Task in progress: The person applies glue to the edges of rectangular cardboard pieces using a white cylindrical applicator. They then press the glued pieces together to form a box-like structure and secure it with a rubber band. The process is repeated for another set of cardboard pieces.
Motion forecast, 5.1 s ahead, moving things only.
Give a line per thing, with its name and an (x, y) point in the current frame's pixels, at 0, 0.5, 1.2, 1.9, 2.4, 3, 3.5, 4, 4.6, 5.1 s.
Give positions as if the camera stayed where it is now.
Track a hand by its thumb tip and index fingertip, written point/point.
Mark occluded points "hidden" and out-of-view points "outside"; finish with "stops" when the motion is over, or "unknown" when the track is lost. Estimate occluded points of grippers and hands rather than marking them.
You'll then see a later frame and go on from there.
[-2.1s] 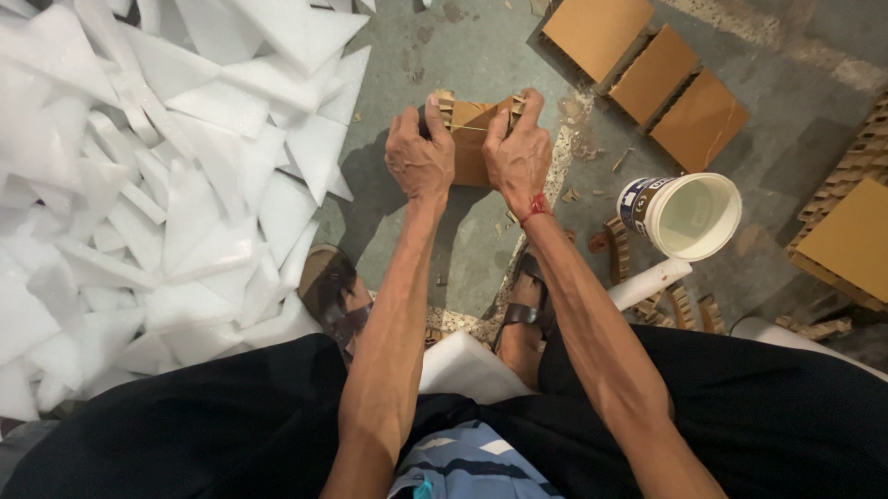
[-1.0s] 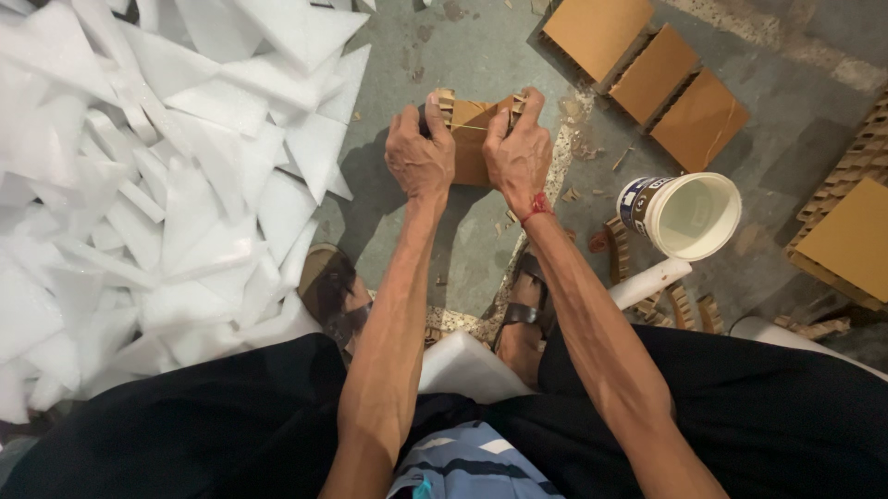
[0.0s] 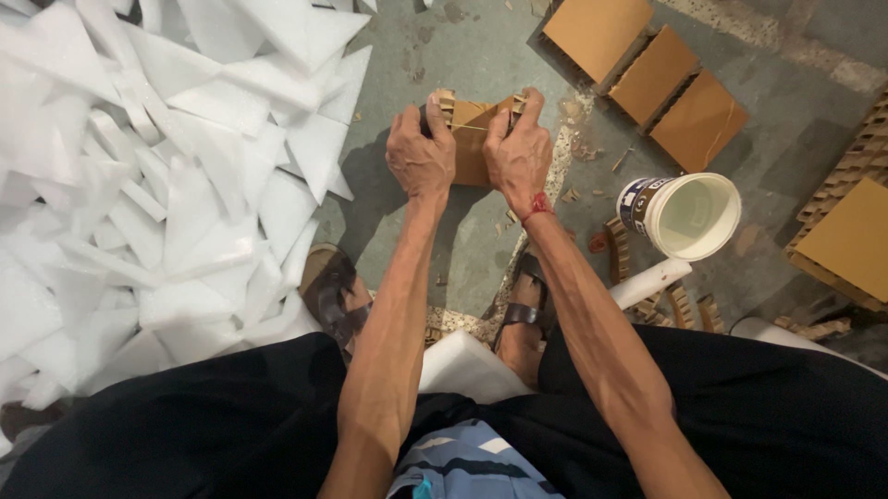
folded cardboard piece with rubber band: (475, 139) (475, 141) (457, 172) (399, 178) stops
left hand: (433, 98)/(427, 126) (435, 100)/(428, 121) (426, 188)/(418, 160) (336, 177)/(334, 162) (383, 164)/(363, 128) (380, 162)/(362, 128) (382, 164)/(363, 130) (379, 162)/(361, 132) (307, 173)/(328, 157) (306, 182)/(345, 172)
right hand: (504, 110)/(529, 89) (505, 110)/(528, 92) (519, 175)/(524, 141) (428, 205)/(465, 136) (424, 214)/(443, 144) (427, 204)/(443, 172) (426, 203)/(447, 164) (424, 200)/(443, 150) (428, 198)/(437, 172) (429, 196)/(436, 169)

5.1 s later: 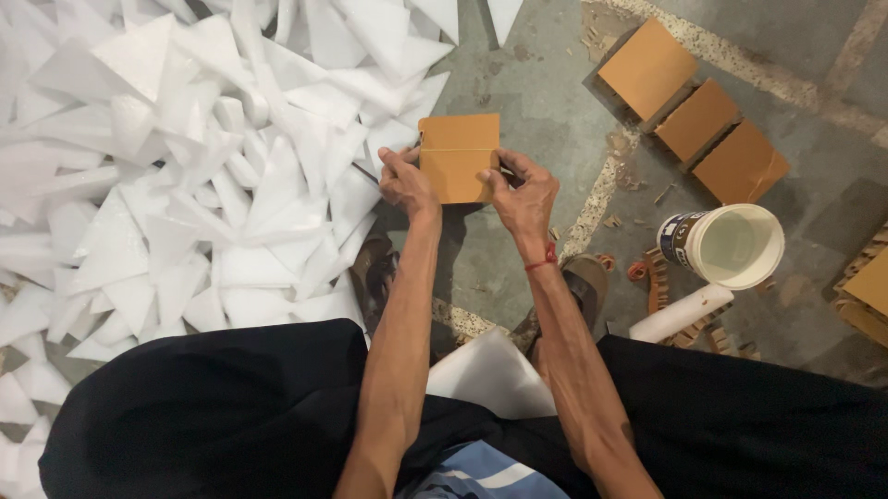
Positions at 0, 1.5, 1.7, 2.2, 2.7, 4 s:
folded cardboard piece with rubber band: (459, 159) (552, 147) (552, 147) (556, 144) (553, 143) hidden
left hand: (381, 148)/(413, 150) (514, 156)/(507, 135) (514, 157)/(505, 150) (521, 151)/(510, 142) (515, 149)/(508, 139) (486, 172)/(491, 177)
right hand: (487, 170)/(496, 149) (589, 150)/(601, 127) (590, 150)/(602, 126) (591, 146)/(596, 139) (586, 148)/(595, 142) unknown

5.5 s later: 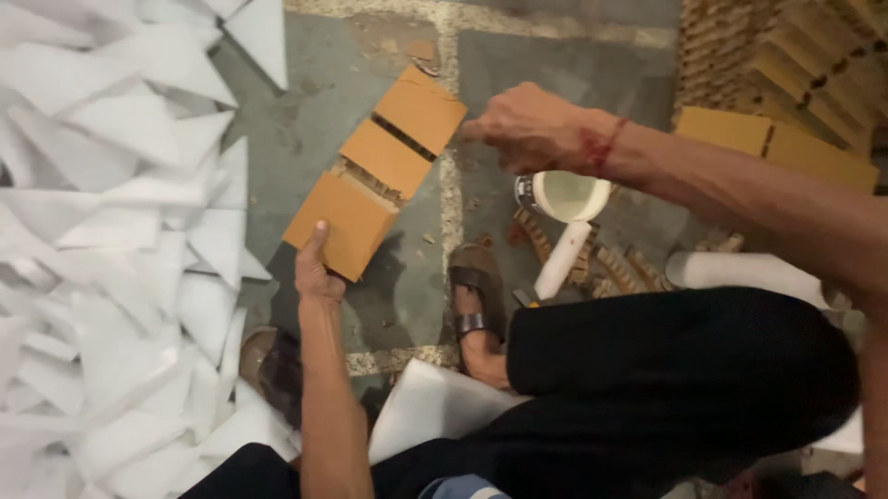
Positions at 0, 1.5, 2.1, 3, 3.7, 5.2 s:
three-panel cardboard strip: (383, 164) (346, 155) (328, 164) (324, 151) (336, 151) (362, 176)
white foam applicator stick: (561, 259) (576, 165) (526, 80) (553, 45) (536, 95) (383, 160)
left hand: (322, 225)/(327, 209) (275, 227)/(293, 207) (288, 243)/(292, 229) (291, 232)/(293, 214) (302, 234)/(298, 217) (317, 249)/(313, 225)
right hand: (492, 156)/(472, 142) (576, 128)/(567, 132) (505, 74)/(518, 66) (537, 47)/(538, 45) (521, 84)/(520, 94) (362, 189)/(358, 164)

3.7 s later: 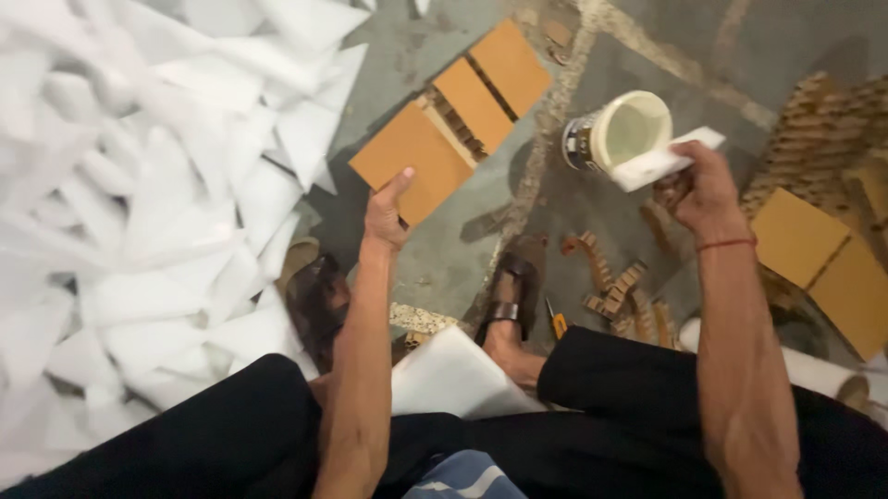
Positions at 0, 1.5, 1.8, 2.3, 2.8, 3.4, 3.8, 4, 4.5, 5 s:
three-panel cardboard strip: (465, 114) (483, 146) (486, 148) (492, 151) (482, 147) (482, 169) (484, 177) (490, 178) (498, 183) (496, 183)
white foam applicator stick: (666, 158) (518, 138) (542, 174) (540, 161) (580, 201) (584, 208) (581, 210) (564, 214) (564, 171) (561, 161)
left hand: (407, 174)/(408, 157) (414, 195)/(417, 171) (411, 195)/(414, 173) (409, 194)/(416, 172) (400, 180)/(400, 163) (481, 212)/(469, 140) (481, 212)/(485, 137) (492, 218)/(485, 137) (494, 233)/(492, 152) (494, 230)/(496, 153)
right hand: (679, 143)/(671, 151) (498, 163)/(504, 138) (521, 195)/(526, 164) (512, 177)/(525, 156) (556, 219)/(564, 195) (555, 206)/(560, 192) (554, 206)/(559, 199) (538, 210)/(548, 205) (543, 165)/(549, 156) (536, 161)/(546, 155)

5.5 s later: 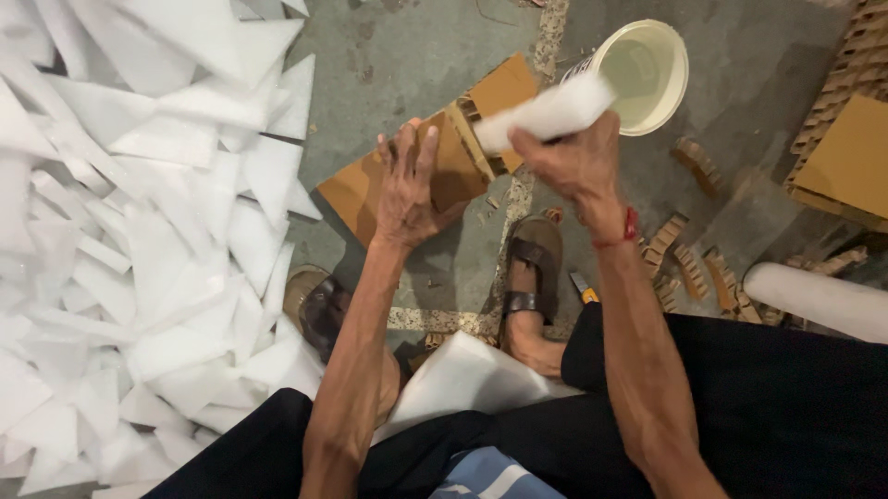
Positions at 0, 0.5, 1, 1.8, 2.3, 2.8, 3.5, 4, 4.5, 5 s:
three-panel cardboard strip: (444, 152) (446, 150) (442, 143) (436, 137) (465, 153) (465, 153) (455, 146) (438, 146) stops
white foam applicator stick: (545, 114) (546, 143) (537, 123) (608, 136) (710, 87) (663, 73) (740, 43) (593, 76) (520, 121) (521, 128)
left hand: (469, 203)/(428, 130) (473, 196)/(426, 133) (470, 187)/(411, 126) (463, 176)/(394, 105) (486, 186)/(424, 101) (360, 162)/(336, 146) (366, 184)/(344, 173) (376, 191)/(339, 174) stops
right hand: (513, 137)/(526, 109) (524, 165)/(537, 132) (508, 145)/(532, 109) (574, 156)/(596, 130) (672, 98)/(695, 82) (633, 98)/(661, 81) (709, 50)/(718, 53) (561, 85)/(578, 80) (490, 135)/(501, 122) (493, 135)/(503, 123)

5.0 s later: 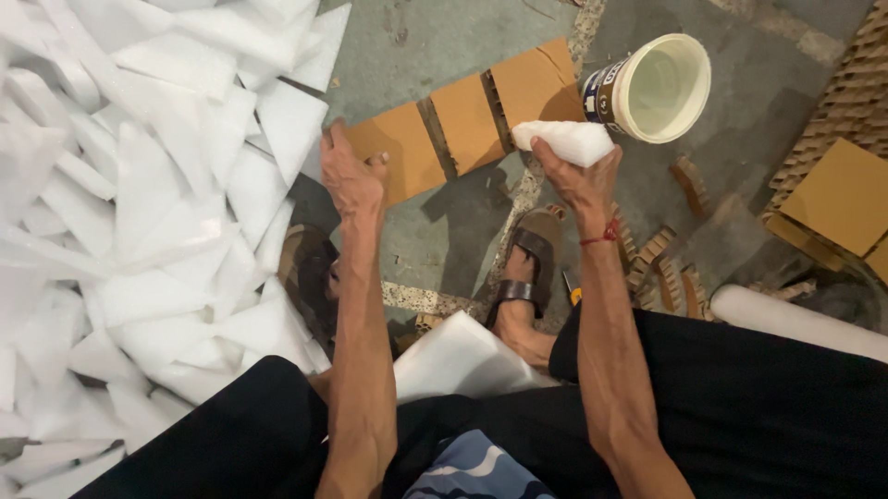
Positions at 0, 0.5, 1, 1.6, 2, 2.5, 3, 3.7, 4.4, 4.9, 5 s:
three-panel cardboard strip: (466, 123) (463, 119) (467, 120) (466, 122) (466, 122) (460, 123) (446, 116) stops
white foam applicator stick: (563, 140) (555, 112) (546, 64) (540, 56) (549, 103) (562, 124) (448, 176) (449, 183) (415, 115) (410, 86) (421, 97)
right hand: (534, 138)/(545, 128) (528, 105)/(542, 102) (518, 66)/(571, 59) (515, 75)/(532, 55) (530, 123)/(547, 97) (537, 141)/(550, 116) (422, 180)/(433, 172) (420, 179)/(429, 175) (385, 109)/(398, 107) (389, 106)/(409, 99) (400, 119)/(420, 113)

